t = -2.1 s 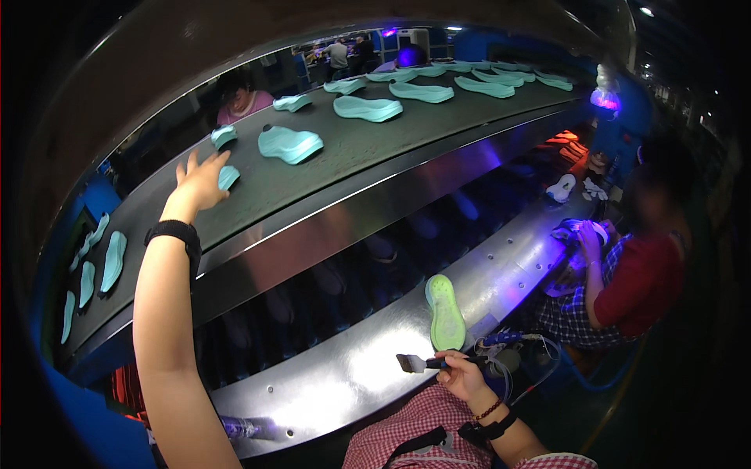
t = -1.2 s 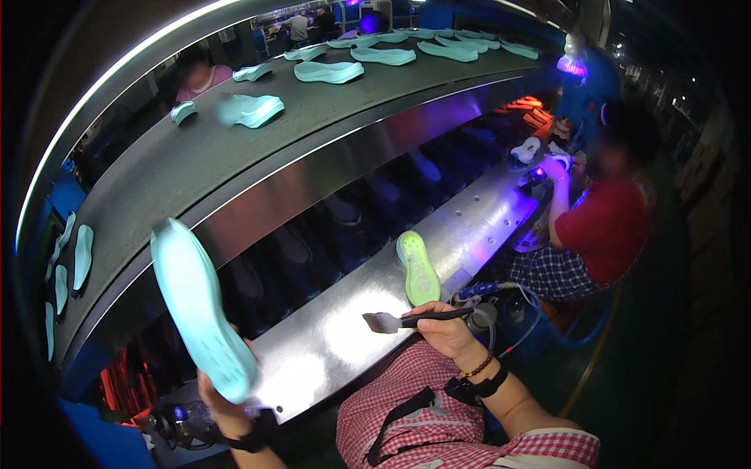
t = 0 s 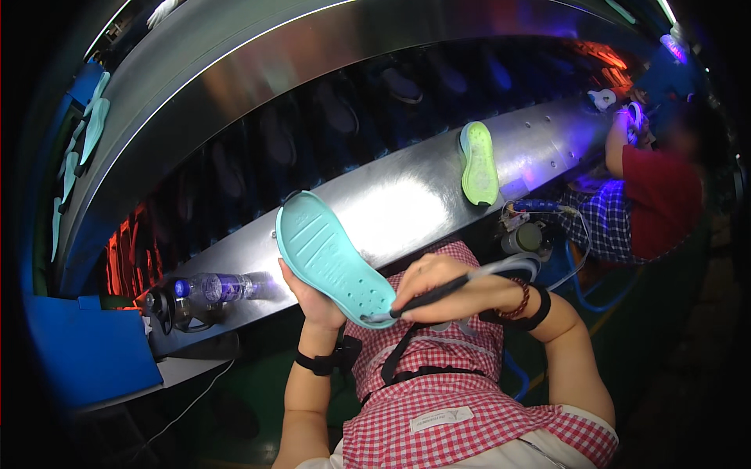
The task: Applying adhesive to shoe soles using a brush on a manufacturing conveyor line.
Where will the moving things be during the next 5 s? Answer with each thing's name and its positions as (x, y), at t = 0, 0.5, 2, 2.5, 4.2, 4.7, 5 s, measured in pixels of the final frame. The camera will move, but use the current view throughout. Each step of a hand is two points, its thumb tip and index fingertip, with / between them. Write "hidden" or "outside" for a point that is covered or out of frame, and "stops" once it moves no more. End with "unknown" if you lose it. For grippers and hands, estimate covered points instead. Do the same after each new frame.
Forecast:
black-handled glue brush: (413, 303) (403, 260) (447, 293) (462, 285) (439, 268) (414, 275) (420, 303)
turquoise shoe sole: (332, 260) (347, 259) (403, 261) (379, 269) (319, 263) (333, 217) (325, 205)
left hand: (281, 259)/(327, 233) (289, 263)/(335, 227) (355, 269)/(384, 264) (309, 283)/(350, 271) (242, 286)/(298, 212) (294, 272)/(333, 221) (282, 263)/(331, 213)
right hand: (413, 317)/(399, 307) (400, 281)/(389, 266) (446, 310)/(429, 306) (465, 300)/(449, 293) (436, 298)/(425, 282) (424, 280)/(413, 272) (413, 320)/(405, 305)

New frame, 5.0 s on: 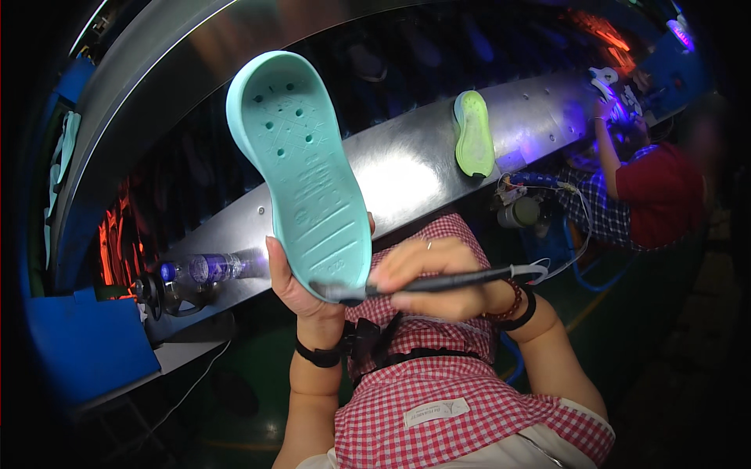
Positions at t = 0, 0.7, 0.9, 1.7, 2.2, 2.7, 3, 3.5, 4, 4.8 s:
black-handled glue brush: (405, 286) (429, 286) (441, 298) (461, 259) (410, 239) (399, 187) (380, 235) (480, 199) (473, 188) (478, 192)
turquoise shoe sole: (303, 178) (372, 193) (392, 238) (375, 242) (372, 212) (350, 211) (333, 210) (84, 118) (70, 133) (70, 133)
left hand: (258, 242)/(310, 186) (298, 218)/(345, 202) (342, 235)/(372, 222) (335, 245)/(355, 230) (326, 229)/(356, 217) (314, 227)/(341, 212) (303, 229)/(330, 212) (59, 179)/(91, 122) (111, 9)/(126, 11) outside
right hand: (398, 304)/(389, 288) (427, 302)/(419, 294) (442, 310)/(420, 307) (459, 270)/(439, 265) (405, 243)/(392, 229) (391, 187)/(388, 170) (371, 241)/(364, 223) (503, 200)/(485, 188) (487, 187)/(472, 177) (488, 195)/(480, 179)

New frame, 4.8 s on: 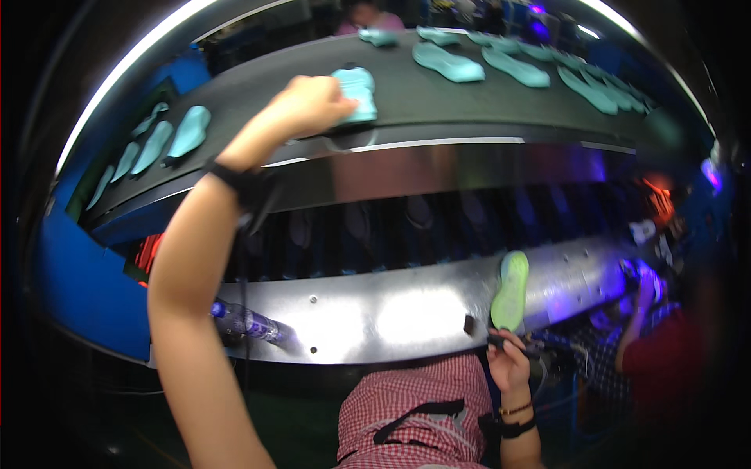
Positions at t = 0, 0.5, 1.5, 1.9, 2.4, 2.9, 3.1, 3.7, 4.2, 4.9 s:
black-handled glue brush: (498, 340) (477, 327) (422, 394) (421, 374) (432, 399) (423, 380) (425, 409) (448, 399) (451, 409) (428, 404)
turquoise shoe sole: (356, 95) (313, 303) (373, 356) (380, 358) (350, 341) (369, 313) (394, 324) (411, 377) (382, 361) (362, 353)
left hand: (350, 104)/(329, 104) (277, 313)/(314, 306) (327, 330)/(377, 325) (323, 335)/(374, 323) (289, 328)/(345, 303) (313, 336)/(366, 311) (345, 341)/(386, 333) (374, 370)/(398, 364) (306, 333)/(349, 335) (306, 332)/(362, 315)
right hand: (505, 344)/(502, 330) (483, 329)/(479, 317) (414, 399)/(407, 388) (410, 386)/(404, 372) (424, 407)/(418, 392) (424, 389)/(416, 377) (419, 411)/(410, 399) (446, 414)/(434, 408) (448, 420)/(442, 410) (418, 406)/(414, 394)

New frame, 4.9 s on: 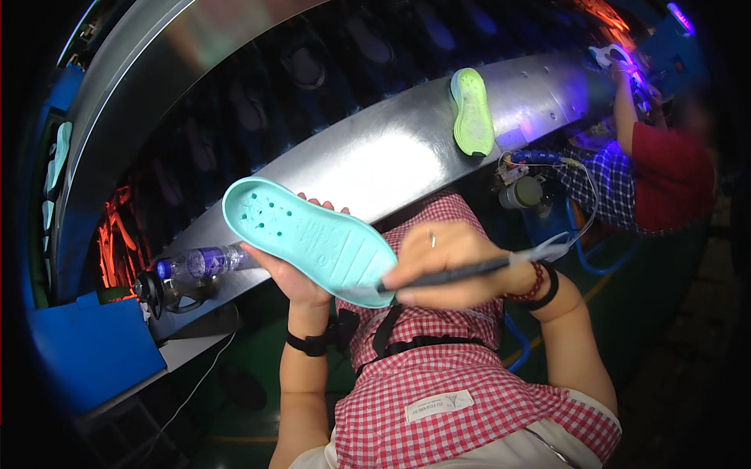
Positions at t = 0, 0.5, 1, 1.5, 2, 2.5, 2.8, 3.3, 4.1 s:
black-handled glue brush: (417, 281) (410, 294) (402, 249) (397, 273) (406, 279) (440, 270) (450, 256) (450, 249) (374, 211)
turquoise shoe sole: (311, 242) (279, 240) (276, 227) (286, 176) (298, 162) (390, 227) (384, 239) (360, 234) (361, 201)
left hand: (243, 246)/(295, 193) (204, 268)/(249, 193) (203, 253)/(244, 177) (248, 241)/(281, 185) (245, 231)/(293, 180) (335, 225)/(368, 216) (333, 239)/(359, 229) (315, 244)/(341, 231) (329, 227)/(344, 209)
right hand: (404, 287)/(392, 273) (405, 301)/(391, 288) (406, 263)/(388, 247) (390, 295)/(375, 278) (403, 300)/(391, 288) (443, 285)/(420, 286) (453, 272)/(434, 274) (455, 267)/(430, 259) (358, 231)/(357, 230)

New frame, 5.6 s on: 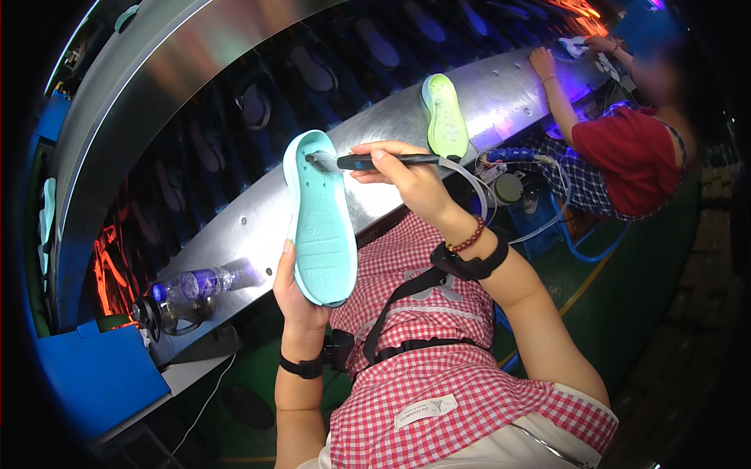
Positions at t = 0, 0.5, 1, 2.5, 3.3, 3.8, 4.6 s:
black-handled glue brush: (370, 162) (348, 175) (338, 214) (384, 209) (372, 262) (368, 290) (468, 156)
turquoise shoe sole: (319, 219) (316, 214) (316, 224) (305, 228) (324, 217) (335, 226) (267, 240)
left hand: (286, 243)/(313, 221) (288, 237)/(314, 212) (299, 245)/(318, 223) (259, 258)/(297, 231) (281, 240)/(314, 221) (294, 249)/(327, 233) (218, 280)/(253, 248)
right hand: (372, 157)/(353, 156) (342, 184)/(332, 158) (346, 236)/(332, 207) (431, 195)/(394, 193) (385, 257)/(367, 252) (386, 293)/(371, 290) (511, 168)/(483, 143)

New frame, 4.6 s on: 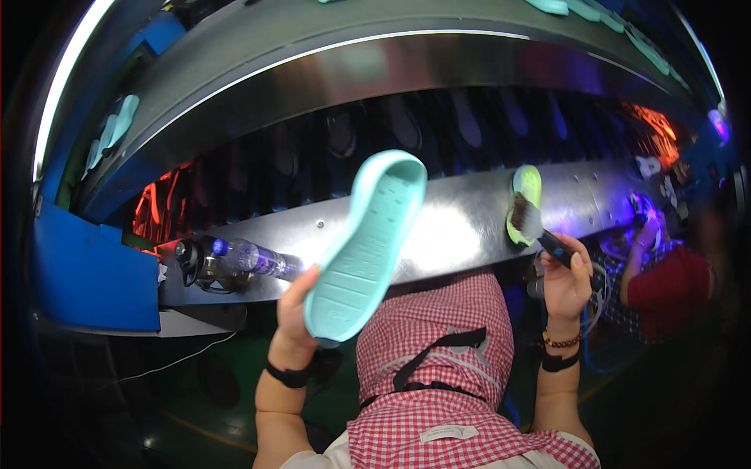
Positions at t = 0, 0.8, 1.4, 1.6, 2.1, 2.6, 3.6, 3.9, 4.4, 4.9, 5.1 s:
black-handled glue brush: (548, 240) (532, 236) (529, 227) (529, 224) (527, 235) (516, 245) (432, 302) (453, 262) (451, 321) (450, 316) (452, 294)
turquoise shoe sole: (365, 246) (156, 80) stops
turquoise shoe sole: hidden outside outside outside outside (301, 121) (393, 264) (416, 285) (382, 261) (377, 254) (382, 246)
left hand: (307, 258)/(348, 247) (274, 10)/(258, 8) (273, 6)/outside (284, 14)/outside (287, 12)/(281, 11) (243, 212)/(268, 177) (343, 252)/(388, 236) (361, 257)/(414, 246) (315, 254)/(375, 226) (284, 255)/(345, 208) (284, 246)/(349, 203)
right hand: (577, 258)/(562, 233) (529, 242)/(534, 228) (526, 248)/(530, 238) (526, 246)/(531, 235) (533, 238)/(529, 227) (525, 248)/(520, 236) (430, 312)/(421, 296) (443, 275)/(435, 262) (445, 337)/(435, 324) (448, 328)/(439, 313) (454, 300)/(446, 285)

